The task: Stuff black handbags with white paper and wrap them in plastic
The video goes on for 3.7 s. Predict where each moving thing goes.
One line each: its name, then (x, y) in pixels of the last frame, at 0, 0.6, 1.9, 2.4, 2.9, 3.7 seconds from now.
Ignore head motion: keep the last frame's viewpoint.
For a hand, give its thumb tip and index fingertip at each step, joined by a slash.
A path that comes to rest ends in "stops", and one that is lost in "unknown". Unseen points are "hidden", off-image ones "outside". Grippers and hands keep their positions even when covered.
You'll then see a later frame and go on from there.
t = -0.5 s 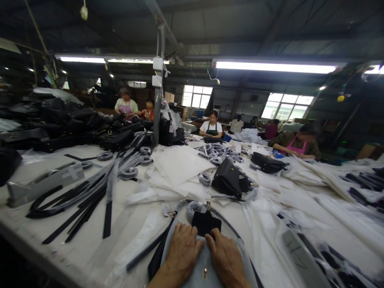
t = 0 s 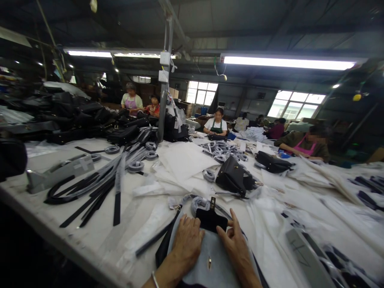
black handbag with gold clasp and white cover sheet: (208, 254) (210, 264) hidden hidden (207, 259) (204, 260)
left hand: (199, 231)/(201, 227) (196, 233)/(205, 238) (204, 227)/(204, 219) unknown
right hand: (221, 226)/(231, 211) (220, 239)/(216, 244) unknown

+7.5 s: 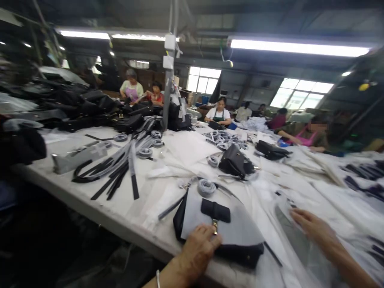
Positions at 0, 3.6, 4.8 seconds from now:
black handbag with gold clasp and white cover sheet: (216, 224) (211, 218) (215, 216)
left hand: (217, 247)/(222, 239) (226, 240)/(226, 235) (216, 233)/(225, 223)

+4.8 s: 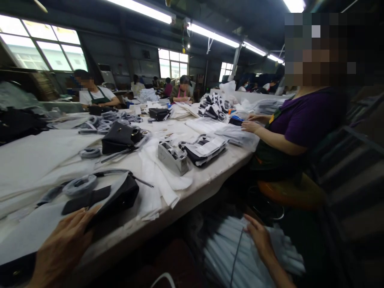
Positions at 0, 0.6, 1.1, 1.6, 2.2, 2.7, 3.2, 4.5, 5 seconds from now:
black handbag with gold clasp and white cover sheet: (78, 214) (50, 218) (40, 229) (71, 224) (71, 226) (75, 224) (73, 225) (68, 228) (56, 233)
translucent white paper strip: hidden (130, 226) (121, 218) (99, 237) (109, 183) (103, 194) (97, 205) (100, 213) (103, 207)
left hand: (88, 228)/(99, 208) (49, 229)/(53, 212) (45, 236)/(54, 214) (78, 239)/(95, 220) (90, 236)/(100, 216) (95, 235)/(103, 216) (98, 233)/(106, 217) (88, 241)/(101, 222) (82, 244)/(106, 220)

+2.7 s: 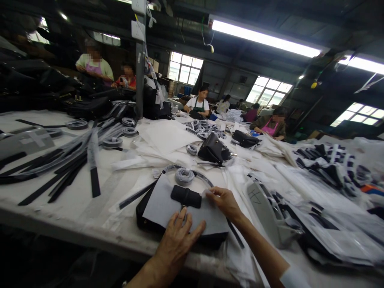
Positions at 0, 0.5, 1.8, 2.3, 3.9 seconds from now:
translucent white paper strip: (207, 200) (204, 208) (206, 220) (210, 216) (207, 215)
left hand: (191, 232)/(204, 223) (195, 235)/(203, 224) (192, 238)/(205, 230) (190, 238)/(209, 233) (196, 228)/(207, 228)
right hand: (206, 194)/(206, 196) (207, 216)/(200, 217) (220, 284)/(207, 270) outside outside

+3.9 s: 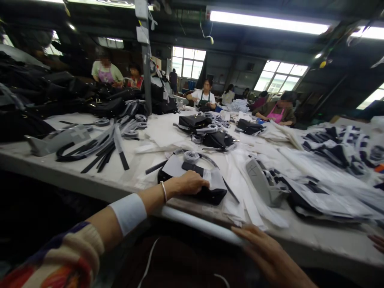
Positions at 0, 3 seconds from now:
white foam tube: (203, 226) (182, 191)
left hand: (199, 187)/(208, 188) (168, 184)/(174, 179)

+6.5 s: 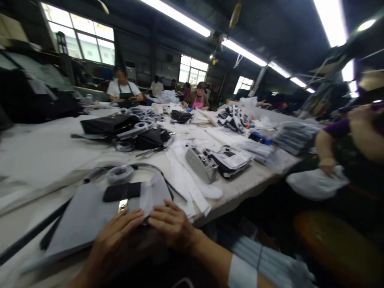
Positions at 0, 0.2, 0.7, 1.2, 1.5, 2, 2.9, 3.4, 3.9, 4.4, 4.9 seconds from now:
translucent white paper strip: (147, 198) (143, 210) (145, 229) (145, 232) (138, 235) (136, 210) (140, 196) (144, 197) (144, 199) stops
white foam tube: (90, 244) (83, 252) (83, 253) (79, 253) (79, 251) (78, 255) (87, 244) (92, 241) (85, 247) stops
left hand: (131, 230)/(143, 223) (128, 232)/(142, 225) (132, 230)/(143, 225) (132, 227)/(142, 224) (132, 228)/(142, 225) (135, 238)/(144, 226) (136, 214)/(141, 215) (143, 224)/(149, 211) stops
right hand: (156, 229)/(148, 225) (173, 240)/(164, 240) (157, 243)/(145, 248) (160, 241)/(149, 246) (151, 247)/(139, 257) (148, 230)/(133, 236) (145, 210)/(148, 210) (149, 201)/(150, 202) (208, 158)/(212, 165) (201, 160)/(208, 164) (202, 161)/(206, 166)

